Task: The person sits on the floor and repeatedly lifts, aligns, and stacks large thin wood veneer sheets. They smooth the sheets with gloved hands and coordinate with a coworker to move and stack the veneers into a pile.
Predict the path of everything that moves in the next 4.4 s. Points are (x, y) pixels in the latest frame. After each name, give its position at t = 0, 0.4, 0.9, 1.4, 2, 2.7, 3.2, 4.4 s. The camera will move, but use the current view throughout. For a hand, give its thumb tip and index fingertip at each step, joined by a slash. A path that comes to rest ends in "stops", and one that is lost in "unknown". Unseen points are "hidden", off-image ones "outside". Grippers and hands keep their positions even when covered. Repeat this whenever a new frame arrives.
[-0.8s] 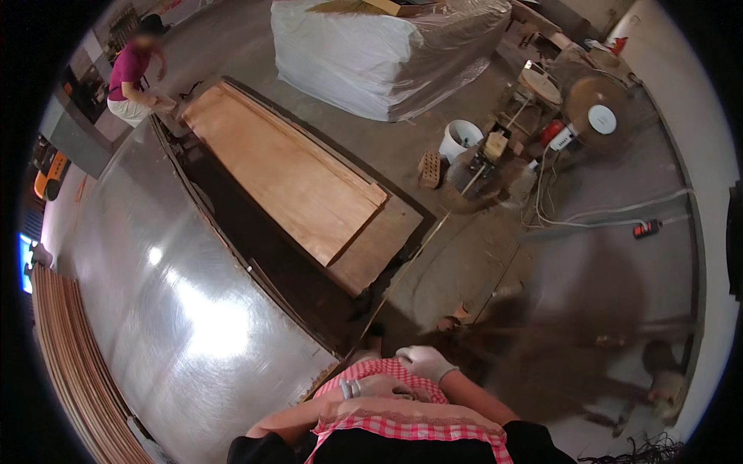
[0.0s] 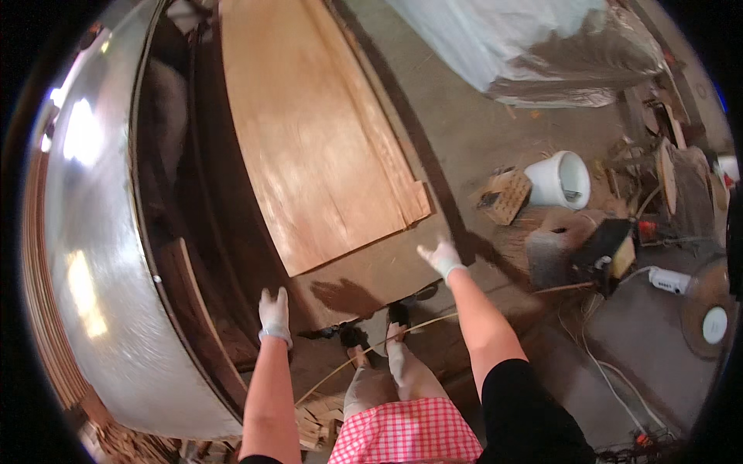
stack of long wood veneer sheets: (319, 122) (315, 161) (307, 155) (84, 210) hidden (66, 374) (68, 372) (78, 403)
small veneer scraps: hidden hidden hidden hidden hidden (202, 390) (244, 419) hidden
left hand: (279, 290)/(264, 290) (295, 253)/(275, 257) (305, 251)/(297, 247) (268, 418)/(253, 394) (108, 446)/(102, 433) (146, 430)/(130, 423) (147, 428)/(131, 413) (121, 423)/(114, 414)
right hand: (415, 248)/(434, 236) (399, 204)/(422, 193) (390, 213)/(400, 203) (416, 326)/(426, 292) (141, 435)/(148, 420) (183, 418)/(189, 405) (228, 447)/(233, 443) (125, 429)/(124, 416)

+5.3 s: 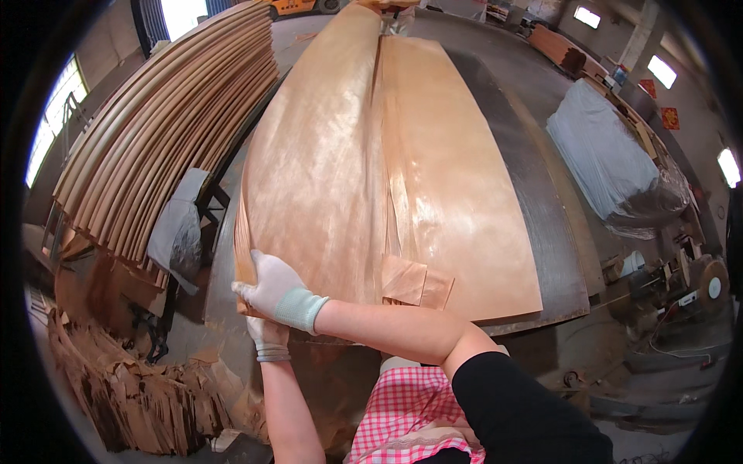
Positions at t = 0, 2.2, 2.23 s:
stack of long wood veneer sheets: (342, 162) (322, 195) (322, 195)
small veneer scraps: (416, 284) (340, 312) (338, 315)
left hand: (245, 298)/(260, 280) (330, 295)/(319, 285) (327, 299)/(318, 290)
right hand: (237, 287)/(250, 264) (358, 305)/(365, 276) (357, 314)/(361, 287)

